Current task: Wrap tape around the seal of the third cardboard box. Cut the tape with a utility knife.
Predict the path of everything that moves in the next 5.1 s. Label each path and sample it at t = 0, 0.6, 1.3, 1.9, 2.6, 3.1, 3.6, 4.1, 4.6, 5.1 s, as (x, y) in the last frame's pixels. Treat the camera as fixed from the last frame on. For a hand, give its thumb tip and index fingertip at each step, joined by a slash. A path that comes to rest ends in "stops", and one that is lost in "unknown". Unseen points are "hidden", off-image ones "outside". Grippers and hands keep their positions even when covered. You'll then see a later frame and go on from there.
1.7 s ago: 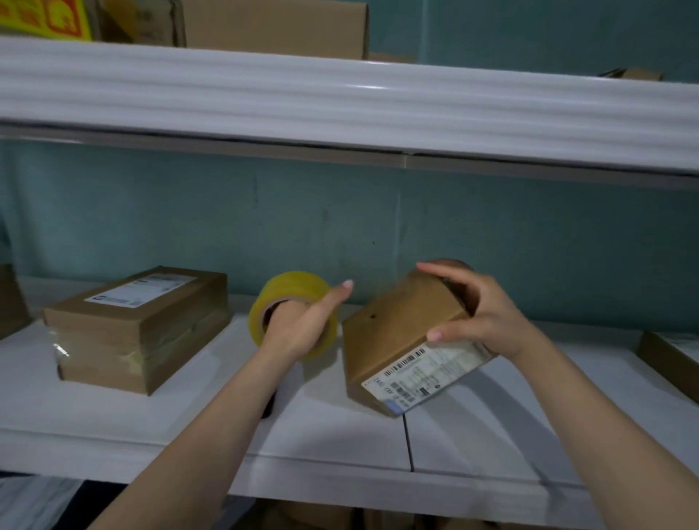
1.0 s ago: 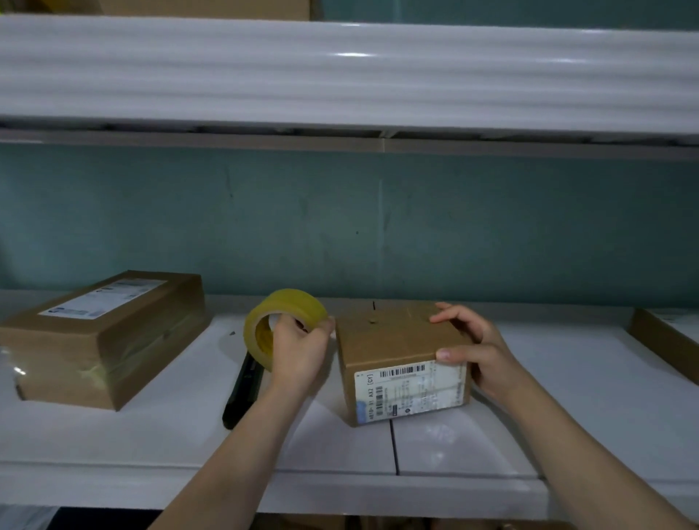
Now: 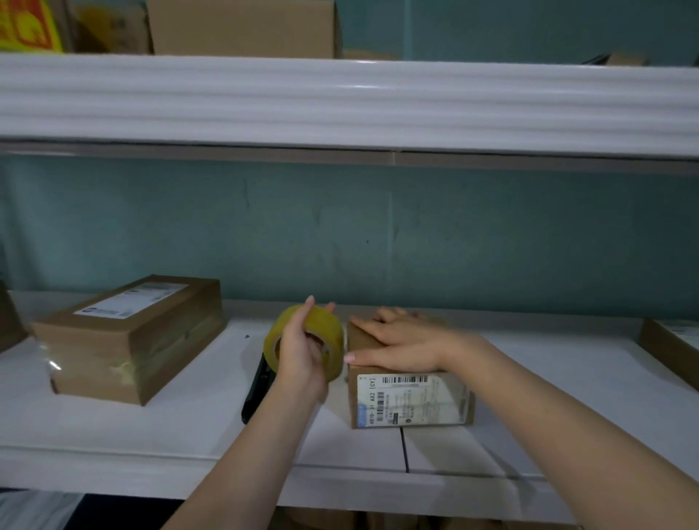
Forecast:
yellowish roll of clear packing tape: (305, 343) (298, 335) (278, 344) (270, 314) (256, 307) (256, 317) (237, 318) (223, 332) (223, 329) (224, 336)
cardboard box with blue-cornered shipping label: (411, 377) (400, 380) (387, 388) (356, 393) stops
black utility knife: (258, 390) (258, 390) (258, 390) (258, 390) (261, 379) (393, 449) (372, 334) (323, 316) (326, 322) (327, 323)
left hand: (320, 300)/(337, 306) (336, 317)/(336, 334) (329, 329)/(318, 335) (305, 278)/(300, 311) (311, 284)/(279, 310) (312, 289)/(293, 312) (278, 285)/(284, 311) (278, 329)/(262, 333) (276, 334)/(256, 336) (278, 332)/(261, 337)
right hand: (346, 357)/(350, 315) (358, 389)/(341, 314) (350, 349)/(348, 304) (285, 394)/(298, 402) (270, 397)/(276, 388) (387, 456)/(414, 460) (347, 326)/(361, 335) (316, 313)/(318, 313) (304, 322)/(302, 314) (307, 324)/(311, 321)

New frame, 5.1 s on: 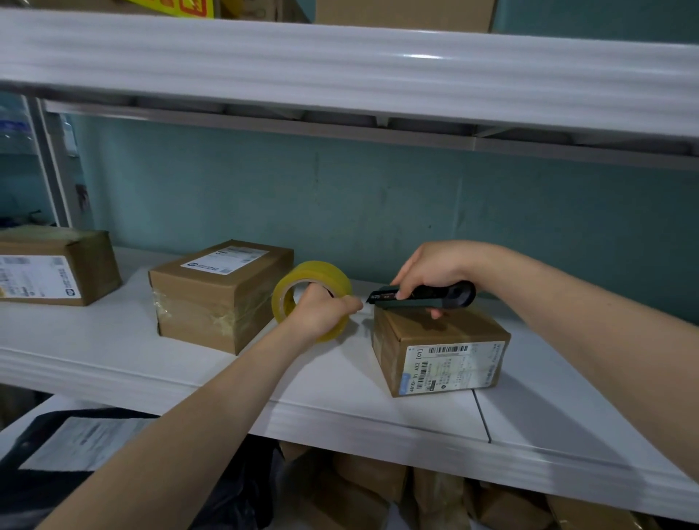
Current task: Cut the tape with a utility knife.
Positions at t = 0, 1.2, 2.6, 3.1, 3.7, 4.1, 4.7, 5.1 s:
yellowish roll of clear packing tape: (312, 299) (311, 329) (287, 334) (294, 335) (286, 348) (283, 349) (263, 341) (257, 336)
cardboard box with blue-cornered shipping label: (439, 348) (425, 355) (424, 357) (431, 350) (431, 350) (431, 350) (421, 346) (410, 339)
black utility knife: (422, 296) (409, 293) (412, 306) (434, 282) (419, 319) (416, 318) (447, 304) (405, 318)
left hand: (361, 302)/(347, 305) (364, 319)/(360, 328) (340, 308)/(333, 334) (347, 317)/(339, 327) (342, 316)/(331, 332) (337, 314)/(327, 331) (314, 302)/(312, 315) (304, 298)/(302, 301)
right hand: (398, 296)/(395, 294) (394, 280)/(377, 286) (362, 305)/(394, 307) (403, 279)/(396, 223) (386, 327)/(371, 304) (384, 332)/(369, 313) (419, 330)/(389, 322) (378, 310)/(376, 297)

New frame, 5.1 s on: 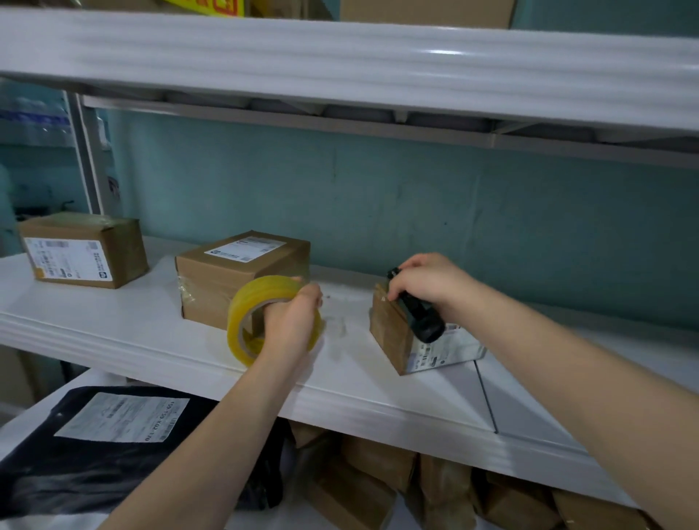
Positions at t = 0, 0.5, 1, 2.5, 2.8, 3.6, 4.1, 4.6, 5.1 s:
yellowish roll of clear packing tape: (274, 320) (284, 309) (295, 300) (377, 358) (369, 346) (391, 346) (403, 352) stops
cardboard box with blue-cornered shipping label: (421, 331) (434, 322) (434, 322) (434, 322) (434, 322) (434, 322) (428, 312) (430, 262) (437, 260)
black utility knife: (415, 306) (553, 357) hidden (553, 387) stops
left hand: (319, 287)/(317, 290) (346, 284)/(335, 272) (366, 301)/(359, 285) (446, 370)/(424, 338) (423, 365)/(409, 361) (446, 384)/(417, 359) (383, 276)/(381, 288) (399, 189)/(405, 221) (402, 181)/(417, 220)
right hand: (390, 301)/(389, 287) (526, 333)/(535, 347) (500, 287)/(504, 315) (478, 378)/(487, 368) (459, 376)/(473, 353) (498, 314)/(502, 317) (435, 341)/(406, 268) (426, 299)/(430, 204) (434, 298)/(434, 202)

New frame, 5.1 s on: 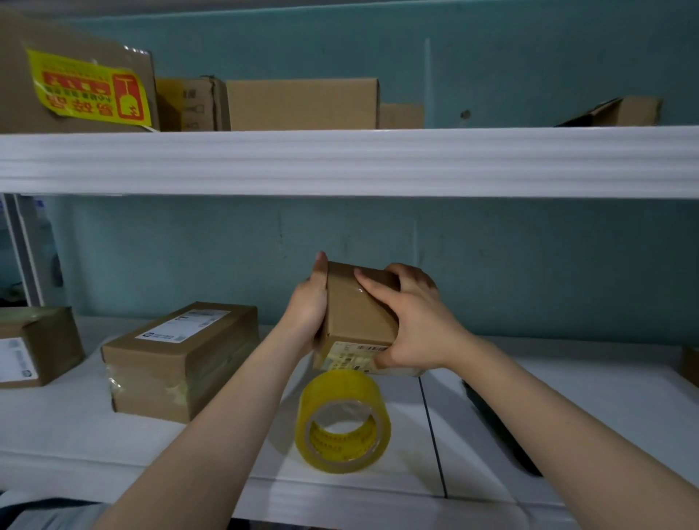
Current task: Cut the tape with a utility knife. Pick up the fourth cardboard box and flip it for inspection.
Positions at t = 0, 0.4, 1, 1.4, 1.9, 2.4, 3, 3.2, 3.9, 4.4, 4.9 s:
cardboard box with blue-cornered shipping label: (366, 319) (383, 303) (409, 307) (393, 315) (380, 359) stops
left hand: (323, 247)/(347, 280) (337, 263)/(333, 274) (387, 314)/(379, 294) (371, 307)/(374, 322) (360, 324)/(360, 347) (371, 393)/(352, 395) (353, 360)/(338, 344) (443, 337)/(446, 323) (579, 354)/(589, 341) (661, 331)/(676, 324) outside
right hand: (366, 359)/(354, 264) (377, 321)/(395, 250) (433, 298)/(415, 298) (413, 303)/(396, 312) (396, 324)/(397, 357) (431, 418)/(432, 421) (561, 402)/(556, 399) (687, 396)/(674, 396) outside outside outside

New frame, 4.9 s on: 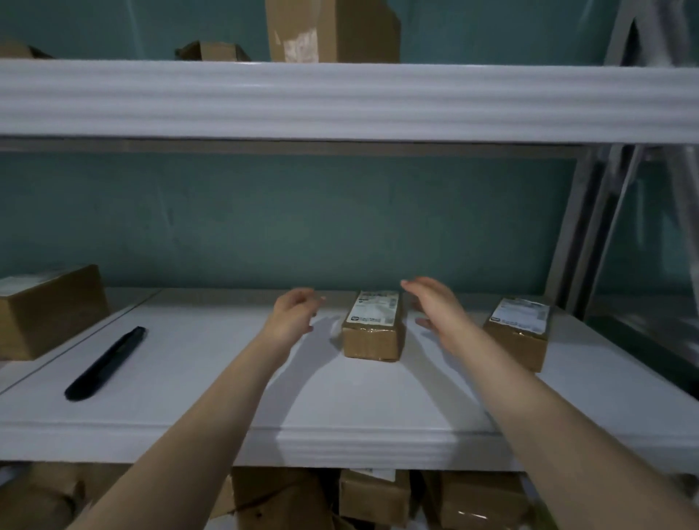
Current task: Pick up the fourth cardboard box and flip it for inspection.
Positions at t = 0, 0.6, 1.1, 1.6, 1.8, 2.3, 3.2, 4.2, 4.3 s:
flat cardboard box with yellow-cornered shipping label: (374, 325) (334, 297) (288, 275) (277, 281) (262, 278) (271, 275) (277, 330) (278, 356) (285, 352)
left hand: (322, 299)/(321, 294) (320, 305)/(310, 291) (265, 313)/(249, 278) (269, 307)/(276, 289) (227, 306)/(268, 287) (234, 290)/(238, 264) (223, 316)/(227, 322) (257, 364)/(258, 307) (233, 338)/(229, 289)
right hand: (402, 279)/(403, 278) (340, 284)/(335, 276) (291, 285)/(288, 268) (291, 280)/(291, 267) (263, 278)/(274, 273) (272, 275)/(284, 268) (285, 299)/(296, 286) (261, 329)/(265, 312) (253, 321)/(256, 306)

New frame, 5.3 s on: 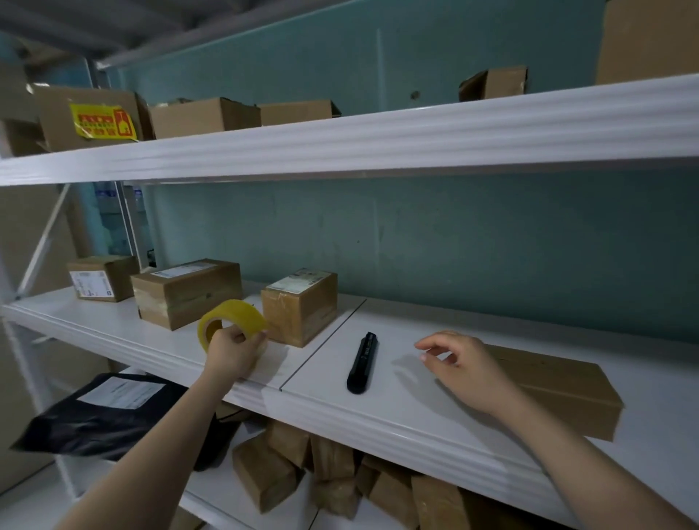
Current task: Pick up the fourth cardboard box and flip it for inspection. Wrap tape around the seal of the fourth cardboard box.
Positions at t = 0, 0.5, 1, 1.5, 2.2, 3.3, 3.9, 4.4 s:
yellowish roll of clear packing tape: (233, 330) (247, 301) (256, 301) (268, 282) (434, 267) (442, 293) (425, 314) (431, 337)
left hand: (265, 332)/(259, 344) (280, 307)/(268, 324) (290, 302)/(280, 317) (297, 279)/(287, 294) (448, 249)/(447, 251) (484, 287)/(468, 285) (466, 314)/(451, 327) (469, 341)/(461, 349)
right hand: (421, 353)/(411, 347) (368, 363)/(357, 353) (262, 405)/(267, 374) (292, 354)/(293, 349) (472, 322)/(469, 321) (580, 305)/(590, 314) (603, 344)/(610, 352) (602, 364)/(615, 353)

